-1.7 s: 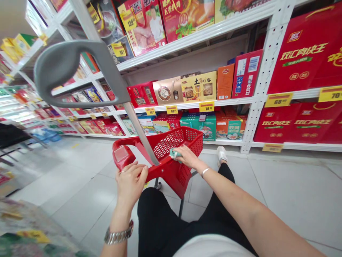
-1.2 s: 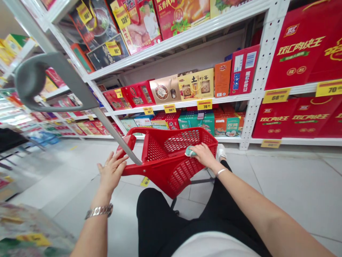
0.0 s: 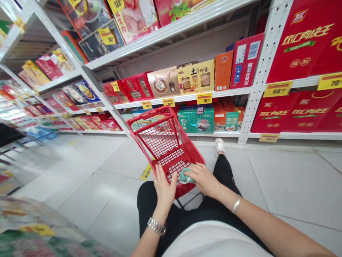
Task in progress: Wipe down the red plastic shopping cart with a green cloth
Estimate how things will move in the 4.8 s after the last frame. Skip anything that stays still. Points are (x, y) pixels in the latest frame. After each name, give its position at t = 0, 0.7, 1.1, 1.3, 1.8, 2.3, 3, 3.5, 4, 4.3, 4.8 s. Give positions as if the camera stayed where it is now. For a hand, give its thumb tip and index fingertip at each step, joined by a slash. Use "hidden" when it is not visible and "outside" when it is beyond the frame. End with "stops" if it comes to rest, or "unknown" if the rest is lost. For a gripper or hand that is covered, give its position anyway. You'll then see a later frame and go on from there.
red plastic shopping cart: (168, 150) (170, 149) (176, 147) (178, 147) (179, 143) (178, 146) (171, 148) (164, 148) (170, 148) (165, 147) (168, 149)
green cloth: (185, 176) (187, 170) (185, 182) (188, 182) (210, 162) (208, 147) (166, 154) (195, 150) (193, 141) (175, 139) (196, 127)
left hand: (171, 173)/(158, 164) (164, 170)/(156, 163) (174, 174)/(169, 165) (169, 161)/(164, 151) (174, 151)/(173, 150) (160, 153)/(157, 146) (139, 162)/(138, 151) (118, 147)/(124, 140) (134, 157)/(143, 156) (151, 157)/(155, 160) (164, 161)/(164, 160)
right hand: (192, 178)/(183, 176) (193, 172)/(186, 170) (185, 184)/(180, 183) (195, 184)/(187, 185) (212, 164)/(206, 162) (206, 149)/(203, 145) (164, 160)/(159, 155) (195, 151)/(194, 141) (190, 144)/(189, 139) (172, 160)/(166, 157) (201, 111)/(201, 100)

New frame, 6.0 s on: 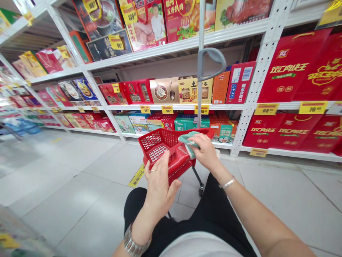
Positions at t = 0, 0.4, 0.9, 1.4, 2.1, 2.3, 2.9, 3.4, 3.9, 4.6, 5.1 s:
red plastic shopping cart: (170, 152) (171, 152) (173, 151) (179, 156) (174, 150) (170, 150) (172, 149) (171, 149) (175, 149) (176, 148) (174, 154)
green cloth: (190, 141) (190, 146) (187, 157) (205, 146) (162, 169) (177, 158) (177, 169) (182, 167) (176, 180) (206, 171) (211, 160)
left hand: (178, 181)/(170, 154) (158, 151)/(162, 150) (179, 162)/(182, 153) (152, 164)/(150, 159) (156, 180)/(153, 170) (150, 183)/(148, 177) (160, 175)/(161, 166) (162, 179)/(161, 172) (157, 178)/(165, 164) (179, 170)/(187, 162) (127, 145)/(112, 139)
right hand: (191, 145)/(185, 143) (195, 150)/(187, 146) (188, 167)/(182, 164) (206, 148)/(202, 142) (167, 171)/(159, 170) (182, 159)/(175, 157) (182, 178)/(173, 172) (188, 173)/(180, 160) (175, 185)/(169, 180) (209, 174)/(202, 170) (205, 161)/(211, 152)

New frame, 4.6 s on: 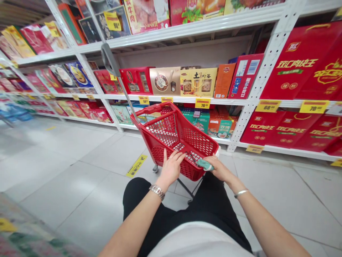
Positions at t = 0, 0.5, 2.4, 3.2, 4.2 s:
red plastic shopping cart: (175, 141) (173, 146) (165, 152) (164, 156) (162, 158)
green cloth: (205, 165) (210, 154) (188, 152) (168, 163) (167, 171)
left hand: (177, 163)/(185, 156) (126, 136)/(109, 129) (128, 151)/(125, 159) (135, 163)/(129, 169) (127, 168)/(119, 177)
right hand: (207, 167)/(200, 164) (204, 155)/(210, 147) (183, 153)/(182, 148) (170, 165)/(163, 157) (170, 171)/(161, 166)

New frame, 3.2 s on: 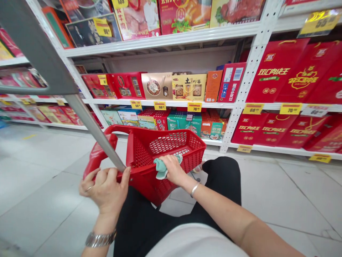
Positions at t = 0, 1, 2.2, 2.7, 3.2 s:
red plastic shopping cart: (158, 161) (156, 163) (152, 158) (155, 145) (156, 141)
green cloth: (162, 167) (161, 175) (171, 154) (191, 146) (182, 160)
left hand: (127, 169)/(121, 176) (119, 175)/(110, 186) (121, 169)/(111, 179) (114, 148)/(108, 154) (128, 144)/(114, 147)
right hand: (164, 169)/(157, 162) (165, 176)/(155, 171) (176, 157)/(168, 152) (196, 149)/(189, 144) (188, 165)/(180, 156)

